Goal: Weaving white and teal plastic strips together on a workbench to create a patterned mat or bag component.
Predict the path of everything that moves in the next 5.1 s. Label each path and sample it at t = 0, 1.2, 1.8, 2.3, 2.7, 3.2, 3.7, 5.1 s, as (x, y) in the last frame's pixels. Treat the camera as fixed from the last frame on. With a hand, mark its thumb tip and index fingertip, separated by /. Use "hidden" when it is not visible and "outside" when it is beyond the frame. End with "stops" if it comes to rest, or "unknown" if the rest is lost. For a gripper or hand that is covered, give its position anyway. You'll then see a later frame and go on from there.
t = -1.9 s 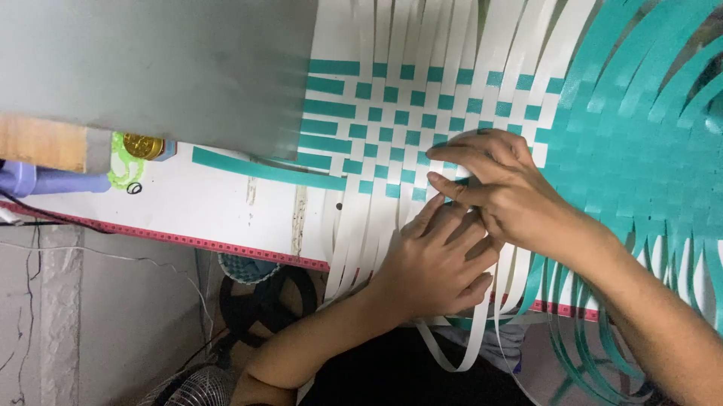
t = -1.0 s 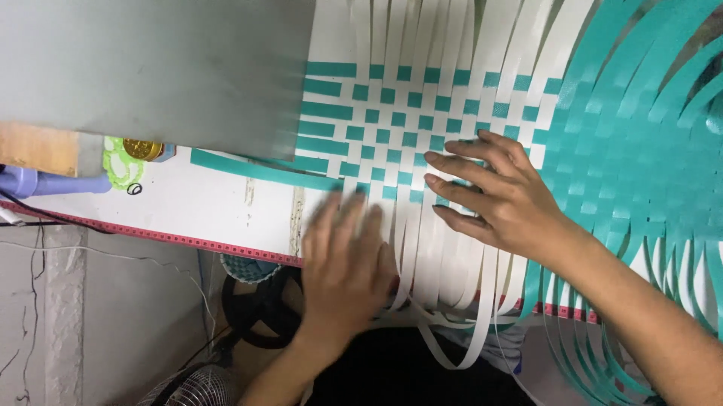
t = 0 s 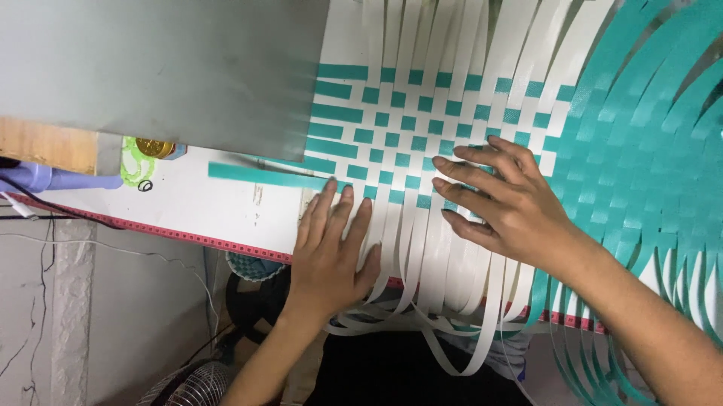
left hand: (378, 243)/(370, 204) (366, 225)/(370, 187) (365, 209)/(367, 178) (381, 190)/(375, 160) (382, 190)/(382, 149) (381, 190)/(381, 158) (381, 189)/(386, 153) (379, 191)/(399, 142)
right hand: (442, 213)/(435, 185) (444, 213)/(430, 182) (446, 213)/(428, 180) (443, 213)/(429, 180) (445, 213)/(428, 180) (445, 200)/(421, 165) (440, 204)/(417, 168) (423, 169)/(412, 137)

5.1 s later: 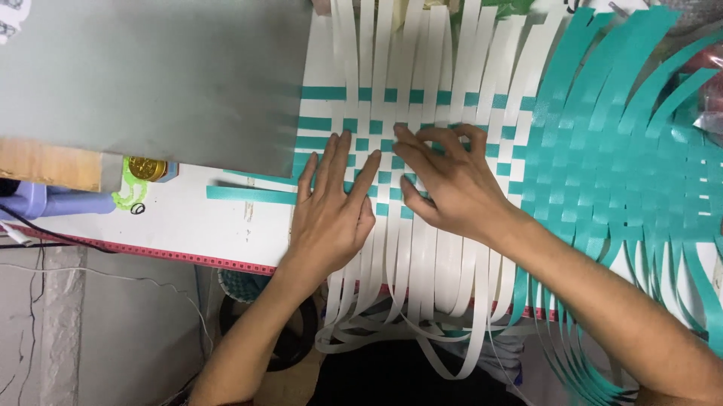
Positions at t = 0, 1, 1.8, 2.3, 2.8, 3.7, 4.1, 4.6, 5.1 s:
white and teal woven mat: (506, 164) (507, 166) (520, 169) (515, 171) (518, 173) (509, 173) (512, 178) (524, 187) (538, 172)
left hand: (363, 200)/(379, 154) (374, 194)/(379, 145) (384, 183)/(384, 128) (388, 179)/(387, 126) (389, 176)/(388, 122) (387, 176)/(385, 128) (388, 176)/(386, 127) (492, 290)/(501, 280) (535, 266)/(506, 262)
right hand: (403, 178)/(391, 149) (396, 162)/(383, 138) (457, 148)/(449, 131) (515, 159)/(517, 114) (524, 285)/(525, 241) (464, 267)/(445, 244) (500, 327)/(473, 294) (534, 310)/(523, 279) (538, 318)/(527, 300)

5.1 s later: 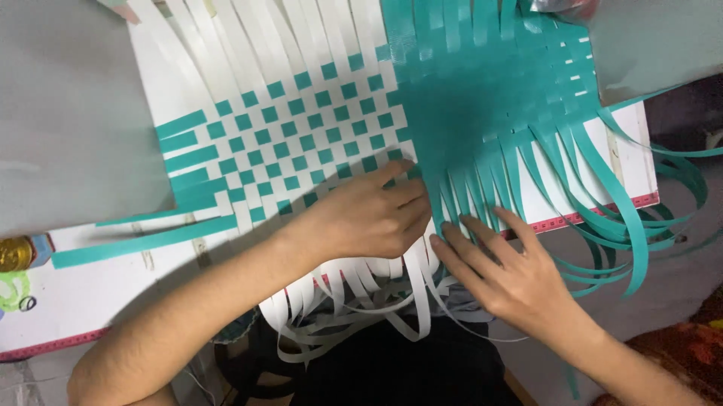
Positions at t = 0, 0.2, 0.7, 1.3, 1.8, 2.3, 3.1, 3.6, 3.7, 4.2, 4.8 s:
white and teal woven mat: (386, 115) (391, 108) (383, 103) (391, 103) (389, 106) (388, 107) (405, 106) (396, 107) (395, 106) (392, 105) (388, 102)
white plastic strip: hidden hidden (459, 222) (487, 247) (494, 239) (573, 182) (644, 145) (603, 139) (599, 148) (600, 146) (592, 224)
teal plastic strip: hidden hidden hidden hidden hidden hidden hidden hidden hidden (573, 288) (410, 81)
left hand: (428, 206)/(407, 211) (427, 211)/(408, 213) (429, 183)/(436, 183) (443, 193)/(450, 194) (444, 214)/(441, 197) (417, 193)/(440, 197) (443, 192)/(443, 187) (419, 181)/(439, 187) (417, 182)/(440, 189) (428, 181)/(445, 184) (428, 192)/(449, 191)
right hand: (456, 252)/(437, 240) (452, 247)/(439, 235) (457, 233)/(448, 211) (446, 221)/(444, 207) (455, 176)/(451, 191) (614, 179)/(581, 190) outside (471, 249)/(447, 234) (480, 242)/(452, 236) (527, 193)/(511, 203) (448, 170)/(445, 162)

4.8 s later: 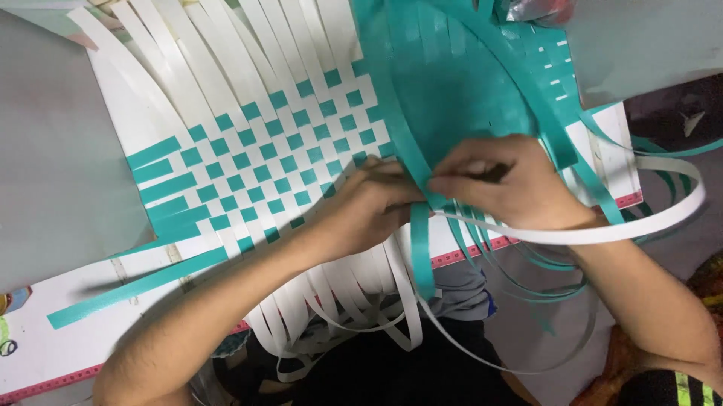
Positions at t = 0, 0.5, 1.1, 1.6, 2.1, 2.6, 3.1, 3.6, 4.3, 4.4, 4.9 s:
white plastic strip: (582, 236) (579, 226) (564, 170) (560, 185) (561, 191) (558, 193) (555, 196) (550, 191) (578, 162) (579, 150) (567, 154)
teal plastic strip: (390, 96) (477, 101) (456, 96) (450, 101) (456, 101) (457, 104) (459, 106) (460, 104) (453, 101) (444, 99) (431, 95)
teal plastic strip: hidden hidden hidden hidden hidden hidden hidden (494, 306) (631, 169) (606, 62) (466, 96)
right hand: (435, 184)/(431, 176) (469, 249)/(454, 192) (502, 183)/(490, 176) (537, 232)/(464, 231) (517, 253)/(456, 243) (500, 249)/(456, 242) (513, 263)/(451, 243) (475, 283)/(466, 280) (480, 196)/(476, 204) (468, 180)/(476, 187) (456, 178)/(473, 188)

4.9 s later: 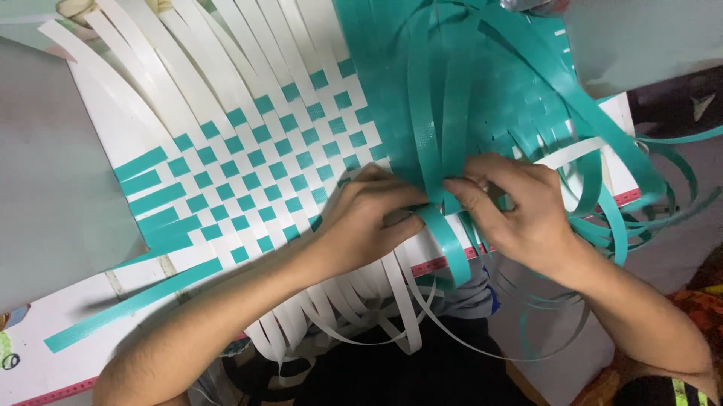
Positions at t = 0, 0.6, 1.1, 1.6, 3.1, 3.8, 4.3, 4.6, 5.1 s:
white plastic strip: (565, 156) (553, 159) (517, 166) (515, 172) (526, 163) stops
teal plastic strip: (421, 96) (416, 97) (403, 99) (405, 98) (426, 92) hidden hidden hidden hidden
teal plastic strip: (458, 96) (456, 91) (434, 91) (436, 94) (458, 76) (443, 127) (446, 111) (471, 103) (480, 129)
white plastic strip: (480, 351) (480, 351) (468, 354) (459, 356) (479, 81) (440, 61) (602, 381) stops
left hand: (420, 213)/(429, 208) (450, 210)/(451, 196) (438, 189)/(442, 185) (440, 191)/(445, 187) (413, 205)/(416, 218) (407, 158)/(415, 221) (407, 164)/(418, 166) (372, 154)/(372, 132) (414, 188)/(426, 191)
right hand: (450, 182)/(468, 192) (443, 192)/(450, 190) (458, 323)/(433, 335) (426, 306)/(405, 302) (423, 208)/(431, 192) (420, 209)/(445, 189) (426, 204)/(436, 200) (435, 198)/(460, 204) (446, 234)/(467, 234)

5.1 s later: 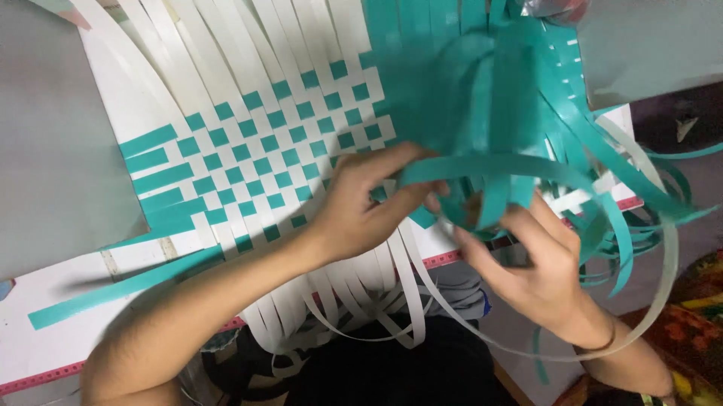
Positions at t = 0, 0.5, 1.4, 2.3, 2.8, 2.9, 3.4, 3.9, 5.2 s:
white plastic strip: (571, 200) (571, 200) (571, 200) (519, 209) (618, 180) (619, 177) (603, 198) stops
teal plastic strip: hidden hidden (497, 163) (478, 160) (412, 144) (408, 145) (414, 137) (400, 140) (393, 140)
teal plastic strip: (500, 124) (524, 140) (571, 172) hidden hidden hidden hidden hidden hidden
white plastic strip: (599, 354) (599, 354) outside outside stops
left hand: (435, 177)/(446, 181) (504, 353)/(492, 340) (428, 346)/(445, 342) (475, 232)/(430, 257) (438, 193)/(419, 204) (434, 194)/(430, 194) (443, 194)/(405, 205) (430, 195)/(432, 181) (423, 182)/(426, 177)
right hand: (459, 226)/(480, 227) (495, 302)/(499, 268) (576, 371)/(567, 361) (466, 220)/(511, 218) (503, 167)/(485, 170) (509, 165)/(483, 169) (451, 215)/(463, 195) (471, 167)/(485, 174) (457, 173)/(466, 177)

